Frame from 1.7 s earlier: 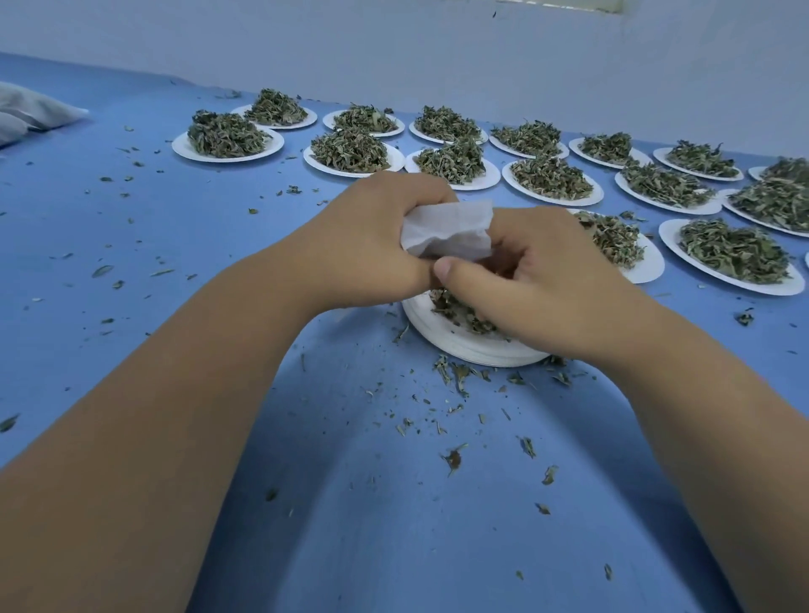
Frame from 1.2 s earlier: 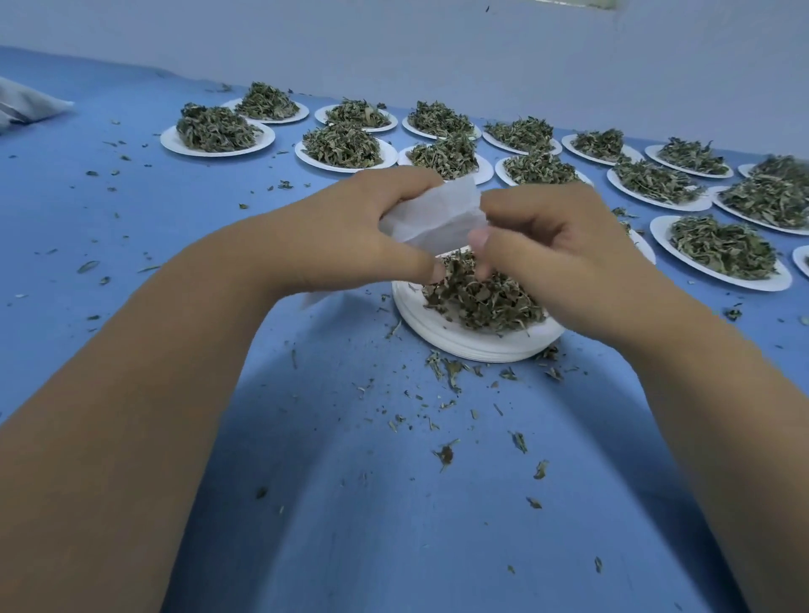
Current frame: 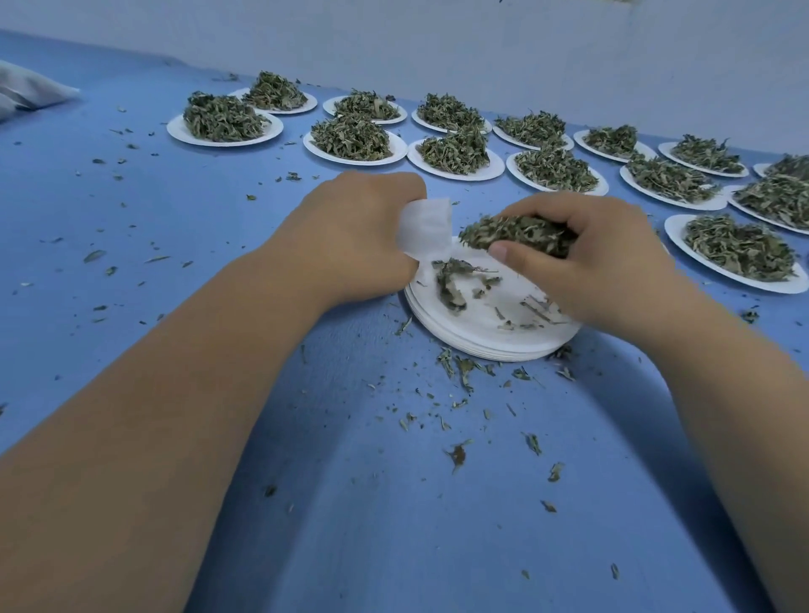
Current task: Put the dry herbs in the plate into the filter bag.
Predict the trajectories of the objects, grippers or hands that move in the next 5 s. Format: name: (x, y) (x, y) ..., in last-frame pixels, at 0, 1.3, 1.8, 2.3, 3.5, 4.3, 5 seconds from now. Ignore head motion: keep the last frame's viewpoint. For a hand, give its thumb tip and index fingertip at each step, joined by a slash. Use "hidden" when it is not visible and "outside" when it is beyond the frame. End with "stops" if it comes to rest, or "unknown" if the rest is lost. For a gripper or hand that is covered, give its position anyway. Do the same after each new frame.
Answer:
white filter bag: (425, 227) (457, 241) (461, 239) (469, 244) (471, 249) (457, 246) (461, 236)
bunch of dry herbs: (516, 235) (514, 230) (514, 228) (512, 229) (504, 304) stops
left hand: (404, 254)/(410, 222) (436, 251)/(437, 234) (446, 247)/(446, 233) (462, 255)/(444, 243) (452, 261)/(454, 241) (452, 250)/(438, 244) (448, 251)/(448, 234)
right hand: (492, 244)/(496, 232) (468, 233)/(480, 229) (481, 239)/(500, 223) (483, 246)/(480, 228) (472, 239)/(483, 237) (482, 252)/(470, 236) (479, 241)/(471, 242)

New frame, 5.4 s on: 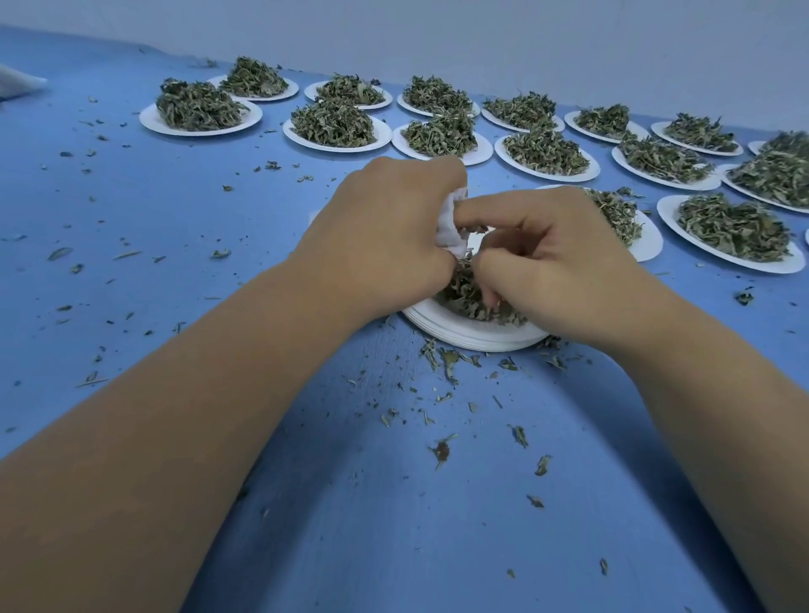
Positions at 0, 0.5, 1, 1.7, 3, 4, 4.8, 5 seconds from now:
white filter bag: (449, 222) (437, 211) (443, 215) (391, 206) (415, 213) (428, 208) (435, 213) (436, 217)
bunch of dry herbs: (478, 297) (478, 297) (478, 297) (468, 285) (464, 295) (509, 216) (493, 240) (497, 247)
left hand: (439, 238)/(430, 221) (437, 221)/(432, 207) (438, 227)/(442, 202) (398, 229)/(390, 181) (417, 244)/(418, 187) (394, 233)/(401, 198) (404, 239)/(397, 217) (396, 239)/(394, 219)
right hand: (492, 265)/(433, 251) (514, 231)/(459, 195) (462, 208)/(478, 204) (466, 252)/(451, 242) (420, 295)/(437, 297) (483, 174)/(489, 195) (460, 202)/(479, 204) (449, 194)/(467, 209)

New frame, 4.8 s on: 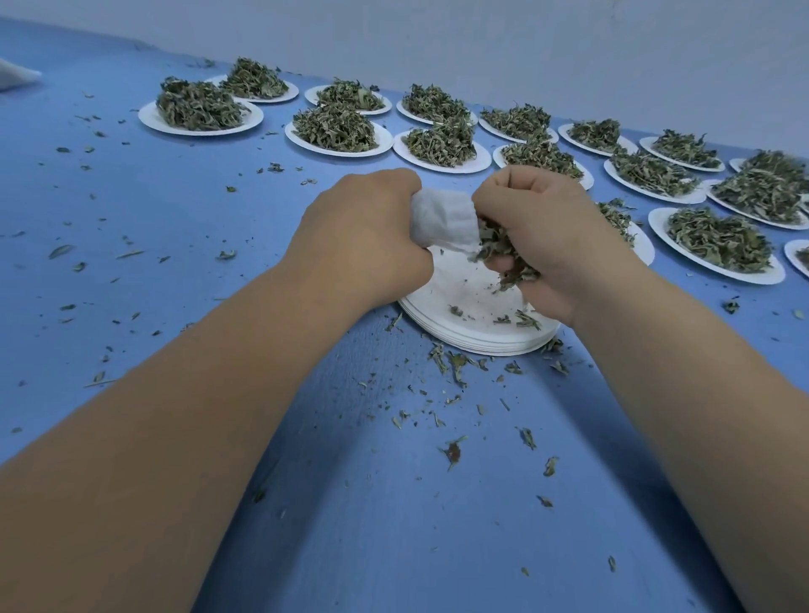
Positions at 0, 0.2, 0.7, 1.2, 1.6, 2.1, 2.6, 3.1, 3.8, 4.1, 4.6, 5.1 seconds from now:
white filter bag: (442, 220) (444, 223) (444, 232) (463, 238) (447, 224) (440, 225) (450, 230) (457, 230) (413, 218) (418, 223) (424, 229) (448, 211)
bunch of dry herbs: (502, 248) (505, 255) (506, 268) (511, 240) (491, 233) (486, 284) (489, 296) (489, 296) (470, 273) (477, 285) (484, 321) (527, 181)
left hand: (411, 244)/(405, 223) (403, 244)/(403, 225) (406, 243)/(411, 228) (426, 248)/(426, 226) (419, 240)/(409, 229) (408, 240)/(399, 229) (415, 247)/(410, 235) (448, 257)/(435, 241) (393, 236)/(386, 227) (394, 241)/(388, 232) (393, 244)/(398, 234) (453, 233)/(419, 220)
right hand: (468, 209)/(488, 212) (458, 201)/(475, 217) (456, 224)/(451, 231) (506, 183)/(489, 186) (486, 248)/(480, 188) (480, 244)/(455, 224) (469, 234)/(488, 222) (498, 230)/(517, 190) (428, 285)/(452, 282) (446, 257)/(445, 249) (440, 306)/(473, 327) (527, 130)/(528, 160)

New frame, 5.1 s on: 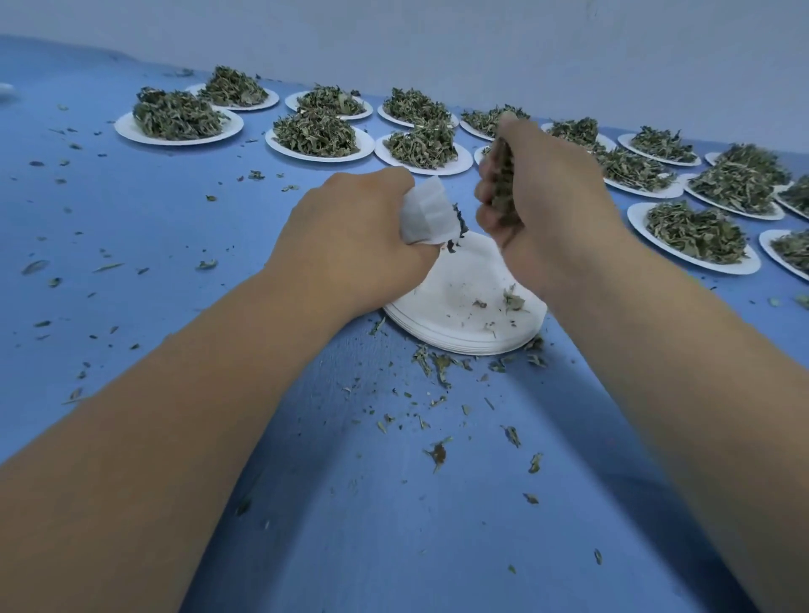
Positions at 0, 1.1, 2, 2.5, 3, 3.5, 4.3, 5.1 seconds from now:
white filter bag: (427, 212) (430, 197) (423, 200) (412, 197) (424, 218) (397, 198) (394, 223) (392, 225)
left hand: (433, 235)/(399, 223) (456, 218)/(432, 207) (427, 224)/(410, 204) (422, 211)/(406, 199) (412, 225)/(454, 215) (414, 233)/(399, 158) (393, 241)/(377, 214) (393, 241)/(374, 217)
right hand: (501, 130)/(503, 160) (426, 142)/(423, 167) (517, 40)/(432, 88) (454, 139)/(406, 201) (433, 157)/(418, 258) (496, 303)/(469, 297) (405, 297)/(394, 289) (460, 319)/(446, 321)

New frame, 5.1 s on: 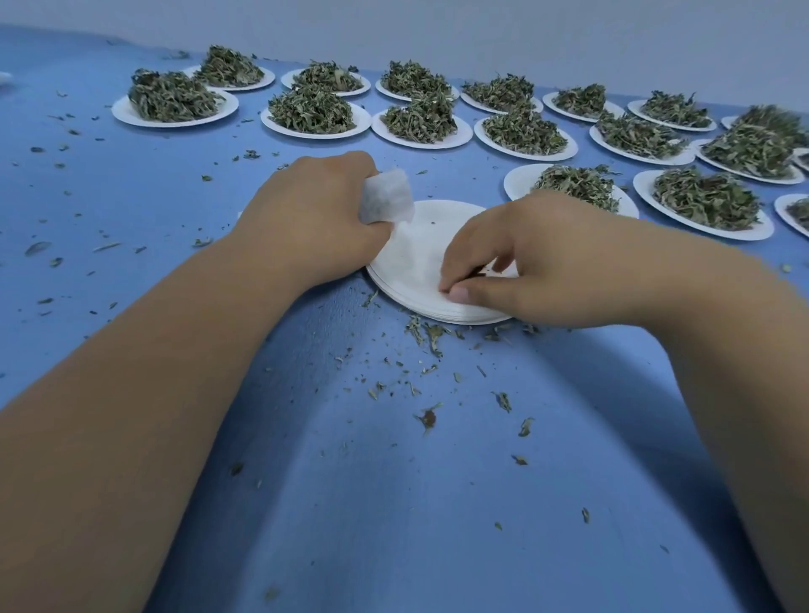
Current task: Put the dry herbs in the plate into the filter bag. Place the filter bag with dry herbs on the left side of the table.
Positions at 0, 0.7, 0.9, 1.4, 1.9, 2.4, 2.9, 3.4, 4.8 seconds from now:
white filter bag: (386, 198) (391, 193) (416, 198) (432, 212) (437, 212) (360, 147) (196, 61) outside (1, 64)
left hand: (387, 215)/(367, 191) (389, 211)/(381, 182) (419, 217)/(417, 178) (435, 232)/(430, 201) (426, 235)/(435, 198) (390, 98)/(373, 104) outside/(142, 20) outside unknown
right hand: (452, 289)/(439, 292) (477, 252)/(464, 255) (476, 192)/(466, 186) (452, 206)/(452, 199) (461, 212)/(467, 192) (440, 217)/(425, 167) (130, 75)/(188, 46) outside (205, 77)/(201, 82)

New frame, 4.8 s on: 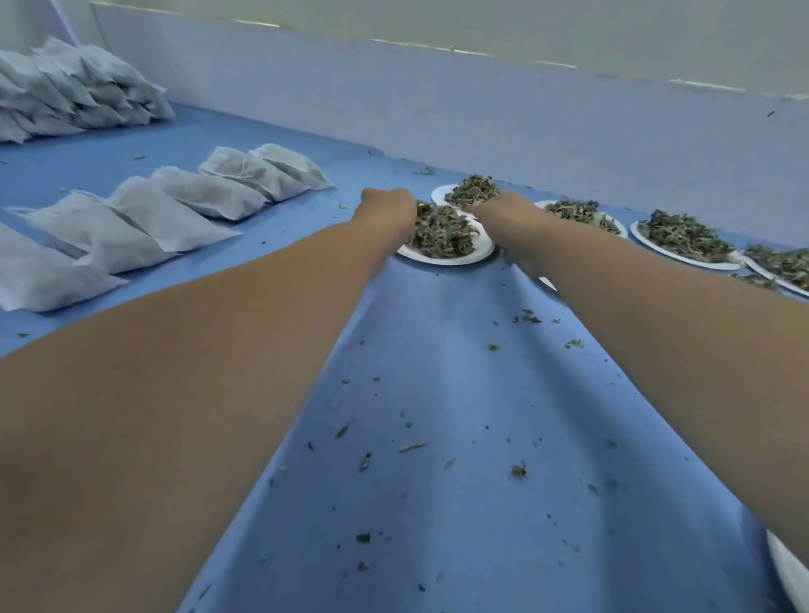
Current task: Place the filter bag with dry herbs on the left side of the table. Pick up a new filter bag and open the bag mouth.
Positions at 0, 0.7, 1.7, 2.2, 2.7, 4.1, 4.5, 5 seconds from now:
paper plate of dry herbs: (442, 236) (758, 432) outside stops
white filter bag: hidden hidden hidden hidden hidden outside outside (799, 442)
right hand: (480, 215)/(481, 222) outside outside unknown

